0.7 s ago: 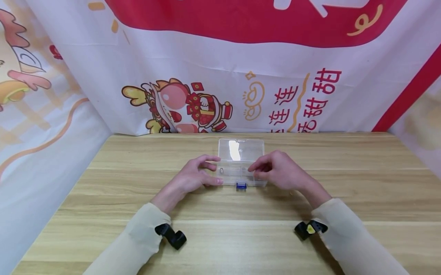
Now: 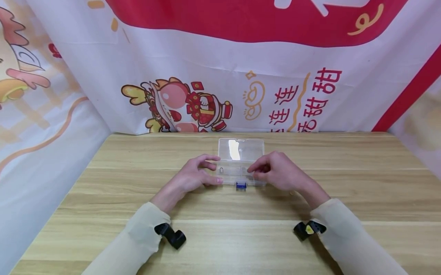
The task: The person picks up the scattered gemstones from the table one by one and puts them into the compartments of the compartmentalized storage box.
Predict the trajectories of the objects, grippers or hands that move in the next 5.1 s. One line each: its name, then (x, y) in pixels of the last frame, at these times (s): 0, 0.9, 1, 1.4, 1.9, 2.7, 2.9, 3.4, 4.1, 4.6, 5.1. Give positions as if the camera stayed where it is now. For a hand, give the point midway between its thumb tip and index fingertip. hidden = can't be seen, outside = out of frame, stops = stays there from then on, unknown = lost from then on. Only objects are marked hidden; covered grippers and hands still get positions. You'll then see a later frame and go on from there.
small yellowish gemstone: hidden hidden hidden (291, 193) (291, 193) (291, 193) (292, 193) (288, 191) (283, 181) (274, 172) (270, 170)
right hand: (248, 174) (248, 174) (248, 174) (257, 171) (277, 181) (286, 191) (286, 192) (284, 190) (279, 181) (272, 174) (268, 171)

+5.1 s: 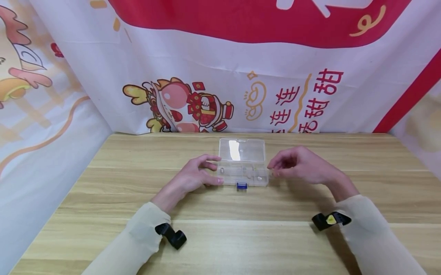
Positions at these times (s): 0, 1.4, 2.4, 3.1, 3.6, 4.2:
small yellowish gemstone: (271, 170) (258, 171) (250, 168) (243, 173) (241, 174) (239, 176)
right hand: (268, 172) (254, 171) (247, 170) (240, 174) (238, 175) (236, 177)

